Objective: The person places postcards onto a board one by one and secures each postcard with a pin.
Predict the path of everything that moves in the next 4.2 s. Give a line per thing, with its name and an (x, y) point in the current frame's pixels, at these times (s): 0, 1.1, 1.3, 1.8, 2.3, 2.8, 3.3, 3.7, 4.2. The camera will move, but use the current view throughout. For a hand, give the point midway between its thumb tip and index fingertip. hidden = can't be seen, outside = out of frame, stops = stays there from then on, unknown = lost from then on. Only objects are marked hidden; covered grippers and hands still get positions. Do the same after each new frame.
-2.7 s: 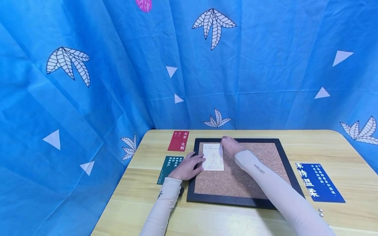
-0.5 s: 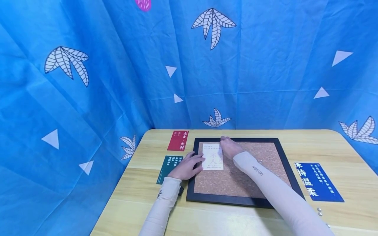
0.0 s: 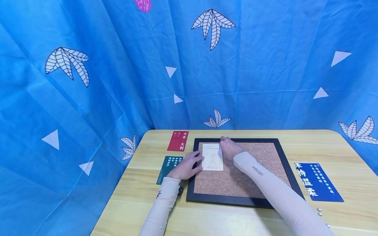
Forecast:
left hand: (201, 163) (194, 162) stops
right hand: (221, 150) (219, 149) (218, 148) (226, 137) (251, 134) (276, 137) (297, 147) (312, 156) (319, 167)

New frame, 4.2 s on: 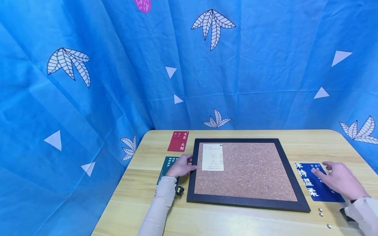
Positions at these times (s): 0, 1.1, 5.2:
right hand: (319, 167) (324, 182) unknown

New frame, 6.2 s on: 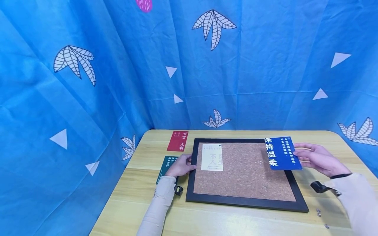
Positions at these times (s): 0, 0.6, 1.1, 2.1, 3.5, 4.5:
blue postcard with white characters: (283, 153) (269, 151) (258, 151) (246, 156) (238, 157) (235, 157)
right hand: (292, 150) (276, 147) (265, 147) (252, 151) (245, 153) (243, 155)

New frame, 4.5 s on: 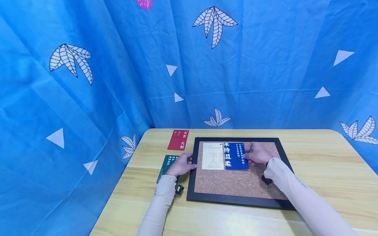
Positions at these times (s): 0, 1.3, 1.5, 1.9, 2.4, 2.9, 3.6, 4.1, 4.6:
left hand: (193, 160) (193, 160) (193, 160) (193, 160) (193, 160) (194, 160) (200, 151) (219, 161) (225, 164)

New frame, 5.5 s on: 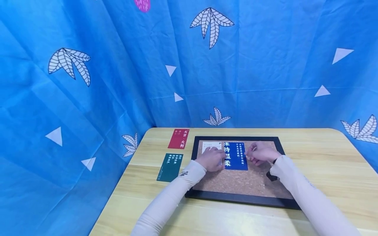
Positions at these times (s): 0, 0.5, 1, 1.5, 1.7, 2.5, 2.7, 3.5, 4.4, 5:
right hand: (246, 156) (276, 157) (303, 179) (315, 201) (317, 207) (314, 217) (314, 216) (314, 204) (304, 191) (293, 183)

